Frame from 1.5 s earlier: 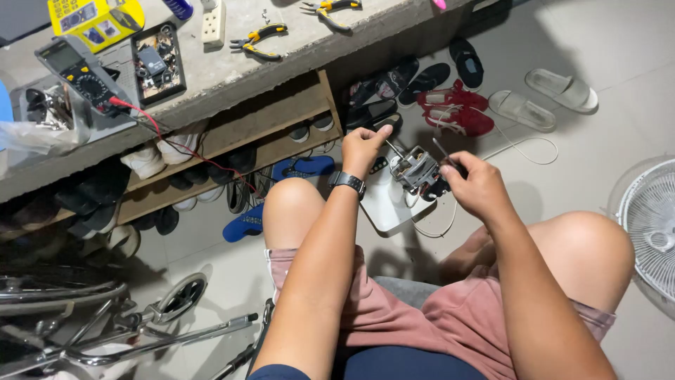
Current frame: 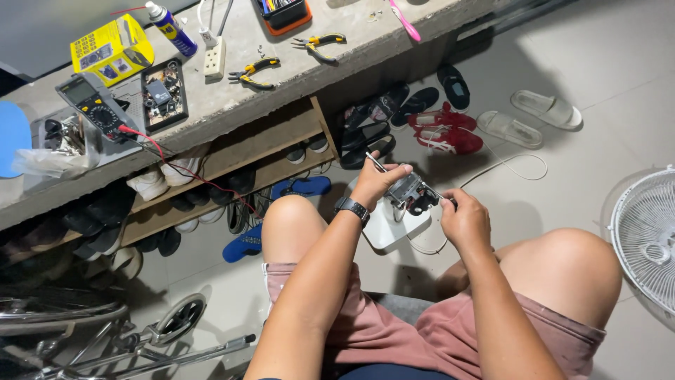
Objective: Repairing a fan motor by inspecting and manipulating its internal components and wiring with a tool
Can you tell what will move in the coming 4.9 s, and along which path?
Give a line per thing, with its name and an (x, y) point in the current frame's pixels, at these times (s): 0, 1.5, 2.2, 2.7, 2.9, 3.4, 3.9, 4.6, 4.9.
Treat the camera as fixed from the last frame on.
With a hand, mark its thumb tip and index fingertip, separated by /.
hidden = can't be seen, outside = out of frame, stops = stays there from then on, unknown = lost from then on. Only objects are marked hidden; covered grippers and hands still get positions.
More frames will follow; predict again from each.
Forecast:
black-handled screwdriver: (445, 198) (437, 197) (428, 216) (428, 215) (425, 215) (419, 215) (417, 217) (453, 209) (452, 208)
left hand: (412, 170)/(375, 157) (411, 173)/(390, 162) (412, 167)/(386, 158) (413, 167)/(387, 159) (413, 167)/(387, 158) (414, 167)/(391, 160) (416, 167)/(395, 161) (382, 152)/(375, 157) (378, 151)/(376, 150)
right hand: (445, 203)/(442, 199) (442, 202)/(441, 201) (426, 222)/(425, 217) (428, 220)/(427, 216) (422, 221)/(426, 214) (417, 218)/(421, 221) (417, 215)/(421, 223) (449, 213)/(451, 214) (448, 213)/(450, 215)

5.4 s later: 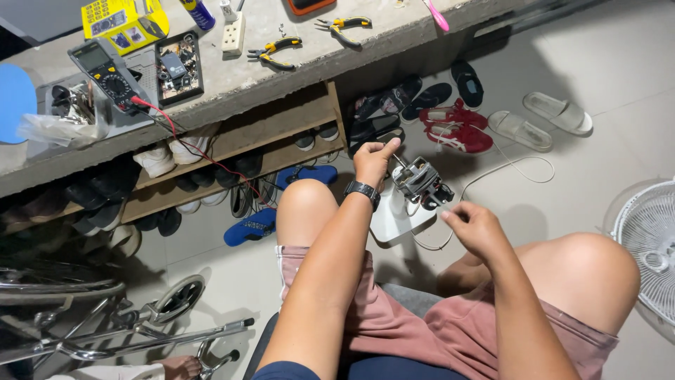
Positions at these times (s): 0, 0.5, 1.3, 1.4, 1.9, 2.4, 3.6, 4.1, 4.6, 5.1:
fan motor on white stand: (419, 180) (418, 177) (420, 180) (421, 183) (430, 183) (414, 157) (410, 157) stops
black-handled screwdriver: (447, 211) (431, 226) (429, 223) (431, 221) (434, 209) (435, 203) (429, 189) (429, 187) (425, 190) (417, 196)
left hand: (398, 142)/(386, 145) (391, 140)/(380, 137) (408, 155)/(391, 171) (417, 170)/(400, 185) (443, 171)/(414, 179) (414, 135)/(396, 158) (409, 135)/(392, 157) (407, 134)/(392, 158) (411, 138)/(395, 160) (406, 140)/(391, 162)
right hand: (446, 217)/(449, 218) (428, 232)/(435, 233) (429, 230)/(434, 228) (430, 228)/(435, 225) (442, 219)/(437, 215) (440, 213)/(438, 204) (426, 192)/(426, 182) (426, 193)/(426, 182) (422, 195)/(426, 189) (412, 200)/(418, 195)

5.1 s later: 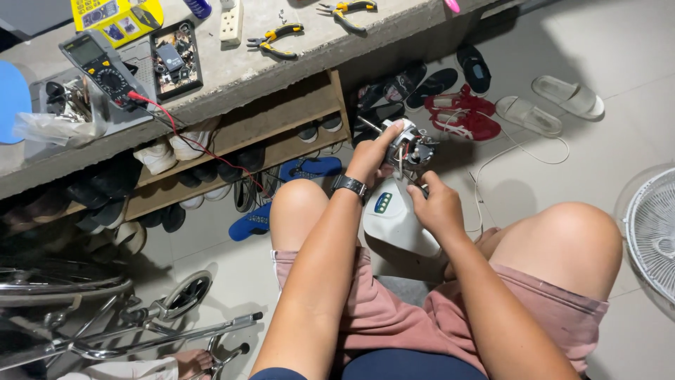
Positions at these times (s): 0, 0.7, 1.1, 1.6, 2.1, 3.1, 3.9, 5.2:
fan motor on white stand: (407, 149) (362, 165) (352, 164) (352, 164) (353, 164) (379, 169) (386, 173) (425, 154)
black-handled screwdriver: (418, 186) (403, 178) (387, 181) (387, 182) (388, 182) (404, 181) (409, 182) (465, 158)
left hand: (404, 128)/(390, 151) (354, 139)/(359, 144) (335, 142)/(347, 143) (335, 141)/(347, 143) (336, 142)/(348, 146) (366, 147)/(369, 149) (374, 154)/(375, 157) (426, 144)/(412, 163)
right hand: (412, 190)/(418, 185) (409, 187)/(403, 178) (387, 193)/(384, 180) (388, 193)/(384, 181) (388, 195)/(386, 181) (408, 185)/(396, 192) (414, 186)/(412, 195) (450, 156)/(459, 147)

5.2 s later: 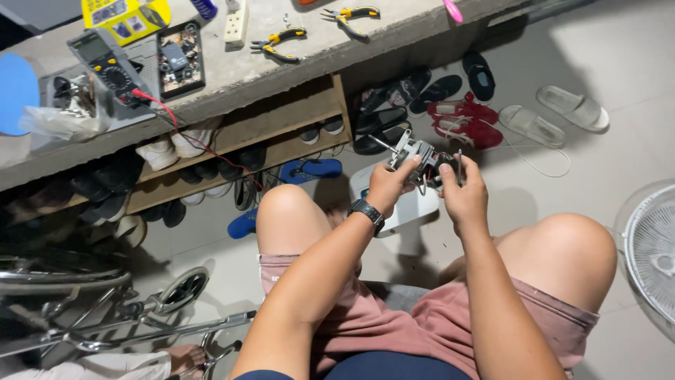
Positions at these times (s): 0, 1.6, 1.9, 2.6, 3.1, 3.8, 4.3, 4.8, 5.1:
fan motor on white stand: (420, 164) (425, 146) (427, 148) (427, 151) (427, 150) (427, 152) (426, 151) (424, 154) (418, 155)
black-handled screwdriver: (460, 170) hidden (607, 195) (497, 175) (493, 174) (493, 174) (502, 171) stops
left hand: (421, 155)/(407, 172) (390, 165)/(386, 160) (385, 153)/(387, 180) (387, 169)/(386, 158) (392, 169)/(384, 162) (392, 172)/(389, 166) (388, 155)/(384, 154) (388, 160)/(385, 150) (369, 155)/(370, 130)
right hand: (445, 167)/(455, 158) outside/(642, 368) (613, 160)/(616, 141) (486, 160)/(472, 156) (482, 160)/(467, 156) (484, 161)/(468, 158) (492, 160)/(475, 156) stops

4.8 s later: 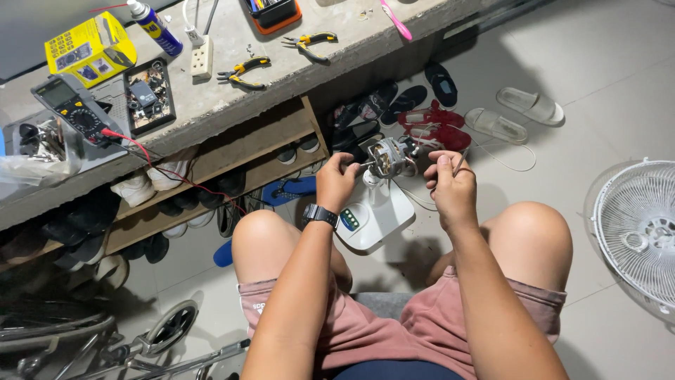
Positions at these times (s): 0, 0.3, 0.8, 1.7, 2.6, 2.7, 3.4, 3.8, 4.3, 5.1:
fan motor on white stand: (388, 158) (383, 159) (381, 160) (387, 175) stops
black-handled screwdriver: (458, 167) (457, 165) (432, 143) (423, 154) (424, 179) (428, 178) (424, 173) (419, 166) stops
left hand: (356, 167)/(352, 158) (337, 164)/(336, 140) (373, 171)/(356, 156) (370, 184)/(391, 155) (375, 181)/(392, 147) (375, 180)/(391, 146) (381, 178)/(389, 154) stops
right hand: (446, 158)/(432, 156) (443, 158)/(432, 156) (423, 143)/(416, 141) (409, 167)/(403, 156) (409, 177)/(413, 181) (412, 174)/(415, 180) (410, 166)/(411, 168) (401, 169)/(402, 163) (400, 172)/(399, 170) (406, 168)/(404, 165)

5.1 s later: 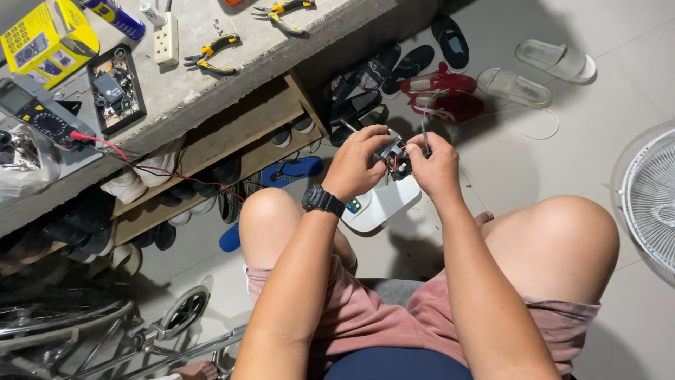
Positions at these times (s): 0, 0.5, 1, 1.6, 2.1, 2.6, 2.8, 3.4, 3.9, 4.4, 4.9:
fan motor on white stand: (391, 155) (392, 157) (391, 157) (391, 154) (392, 156) (393, 155) (392, 154) (396, 156) (396, 158) (393, 160) (373, 162)
black-handled screwdriver: (426, 142) (430, 141) (427, 141) (432, 141) (434, 141) (425, 140) (435, 138) (452, 154) (449, 156) (437, 160) (402, 174)
left hand: (381, 163)/(392, 140) (388, 167)/(398, 140) (393, 164)/(400, 137) (393, 164)/(399, 140) (394, 164)/(398, 141) (392, 164)/(400, 140) (393, 164)/(398, 140) (389, 164)/(396, 140) (390, 165)/(397, 142) (386, 165)/(396, 143) (363, 160)/(384, 146)
right hand: (411, 150)/(409, 146) (406, 150)/(406, 146) (407, 147)/(406, 146) (411, 144)/(409, 145) (404, 149)/(406, 143) (406, 139)/(408, 133) (410, 141)/(412, 134) (428, 150)/(429, 144) (423, 150)/(428, 155) (413, 159)/(416, 158) (380, 169)/(388, 176)

